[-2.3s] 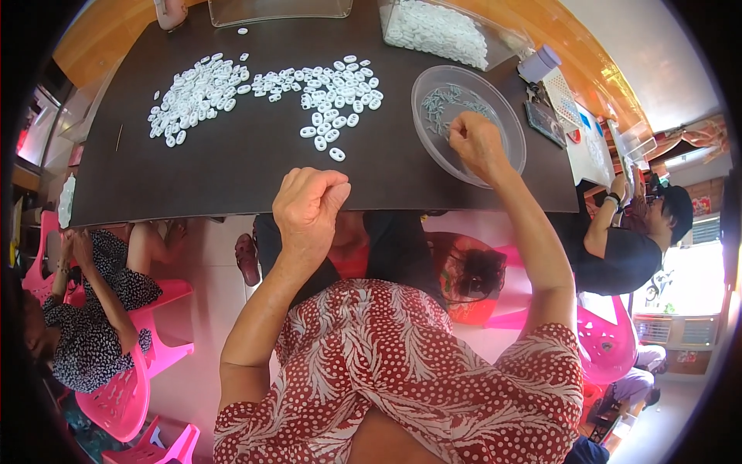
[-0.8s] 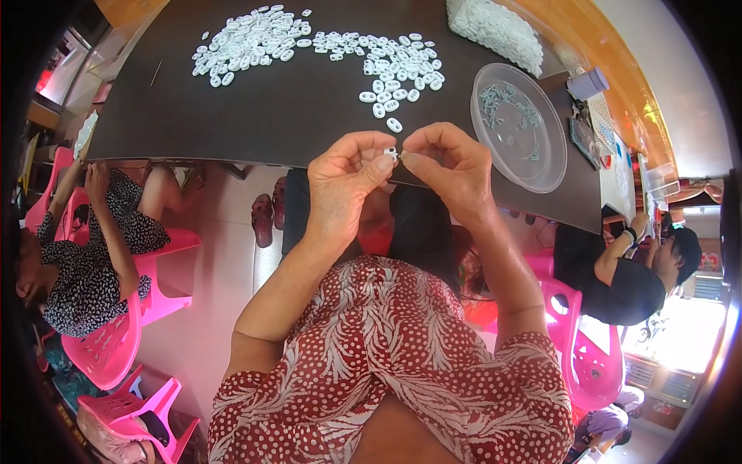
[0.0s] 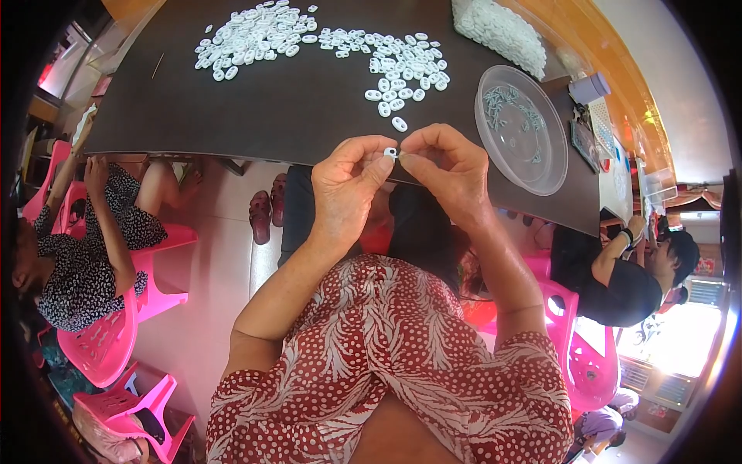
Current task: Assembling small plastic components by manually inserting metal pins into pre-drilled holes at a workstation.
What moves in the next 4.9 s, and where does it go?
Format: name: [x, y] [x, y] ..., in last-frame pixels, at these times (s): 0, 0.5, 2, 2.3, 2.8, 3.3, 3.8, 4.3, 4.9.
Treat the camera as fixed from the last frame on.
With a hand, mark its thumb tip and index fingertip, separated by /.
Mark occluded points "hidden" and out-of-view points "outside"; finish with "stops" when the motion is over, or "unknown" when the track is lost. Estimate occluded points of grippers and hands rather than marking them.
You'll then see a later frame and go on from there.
small white plastic insert: [391, 153] [388, 153] [376, 151] [372, 146] [373, 145] [369, 143] [367, 147] [368, 148] [375, 149]
small metal pin: [398, 155] hidden [386, 154] [382, 148] [385, 146] [380, 143] [375, 147] hidden hidden
white oval two-hole plastic shell: [399, 123] [399, 123] [399, 123] [400, 124] [402, 133] [390, 135] [384, 138] [377, 143] [383, 144]
left hand: [392, 160]/[393, 144] [389, 159]/[391, 147] [379, 159]/[377, 142] [372, 152]/[370, 133] [373, 148]/[373, 135] [370, 147]/[370, 135] [370, 150]/[368, 142] [370, 150]/[369, 142] [375, 152]/[376, 141]
right hand: [407, 160]/[406, 147] [403, 160]/[402, 148] [409, 146]/[407, 143] [404, 132]/[410, 121] [407, 131]/[405, 126] [399, 135]/[396, 127] [394, 140]/[392, 133] [390, 147]/[389, 141] [394, 152]/[394, 144]

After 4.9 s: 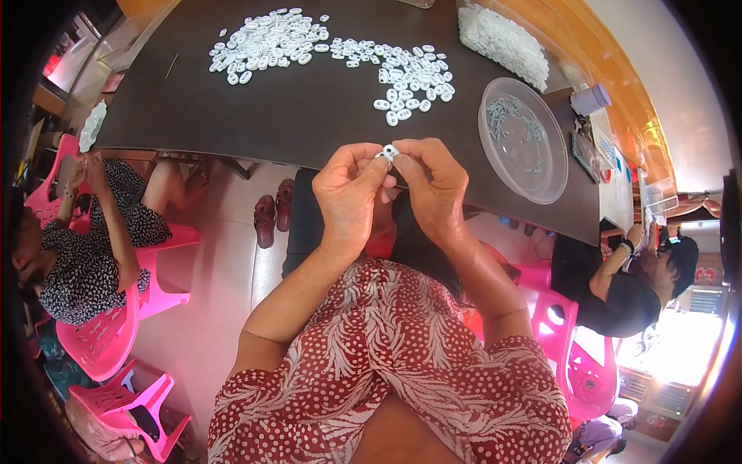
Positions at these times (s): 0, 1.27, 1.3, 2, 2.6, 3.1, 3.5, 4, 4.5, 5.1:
small white plastic insert: [383, 157] [409, 155] [408, 155] [403, 155] [403, 153] [402, 147] [402, 148] [399, 151] [395, 154] hidden
white oval two-hole plastic shell: [391, 152] [412, 147] [411, 147] [404, 147] [404, 145] [406, 140] [405, 142] [394, 135] [397, 147] [387, 144]
left hand: [383, 159]/[383, 149] [400, 150]/[406, 132] [399, 149]/[405, 132] [396, 152]/[399, 134] [397, 150]/[398, 134] [398, 144]/[398, 127] [397, 149]/[396, 133] [385, 142]/[387, 131] [383, 160]/[383, 140] [373, 159]/[374, 135]
right hand: [400, 160]/[400, 152] [407, 166]/[420, 141] [406, 166]/[419, 141] [406, 162]/[412, 139] [404, 161]/[412, 136] [402, 157]/[412, 134] [401, 149]/[411, 131] [394, 145]/[403, 126] [395, 150]/[403, 137] [387, 150]/[394, 137]

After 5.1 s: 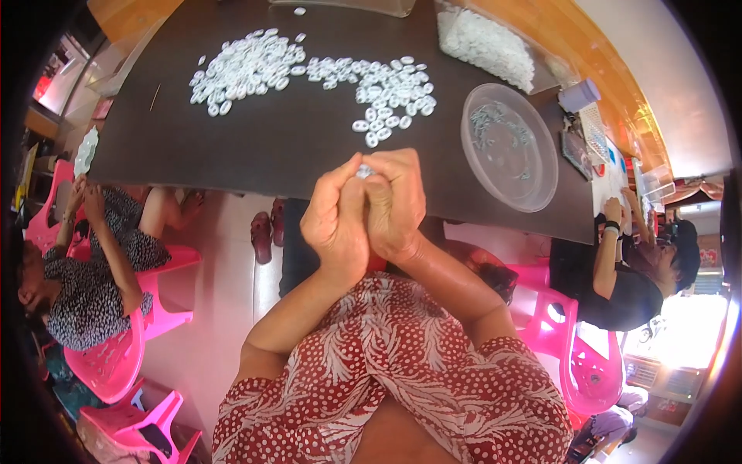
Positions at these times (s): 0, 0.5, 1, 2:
white oval two-hole plastic shell: [364, 171] [527, 22] hidden hidden
left hand: [352, 186]/[351, 162] [349, 232]/[349, 224] [366, 209]/[366, 201] [360, 219]/[362, 206]
right hand: [365, 175]/[370, 163] [530, 25]/[531, 21] [535, 29]/[536, 29] [366, 99]/[362, 94]

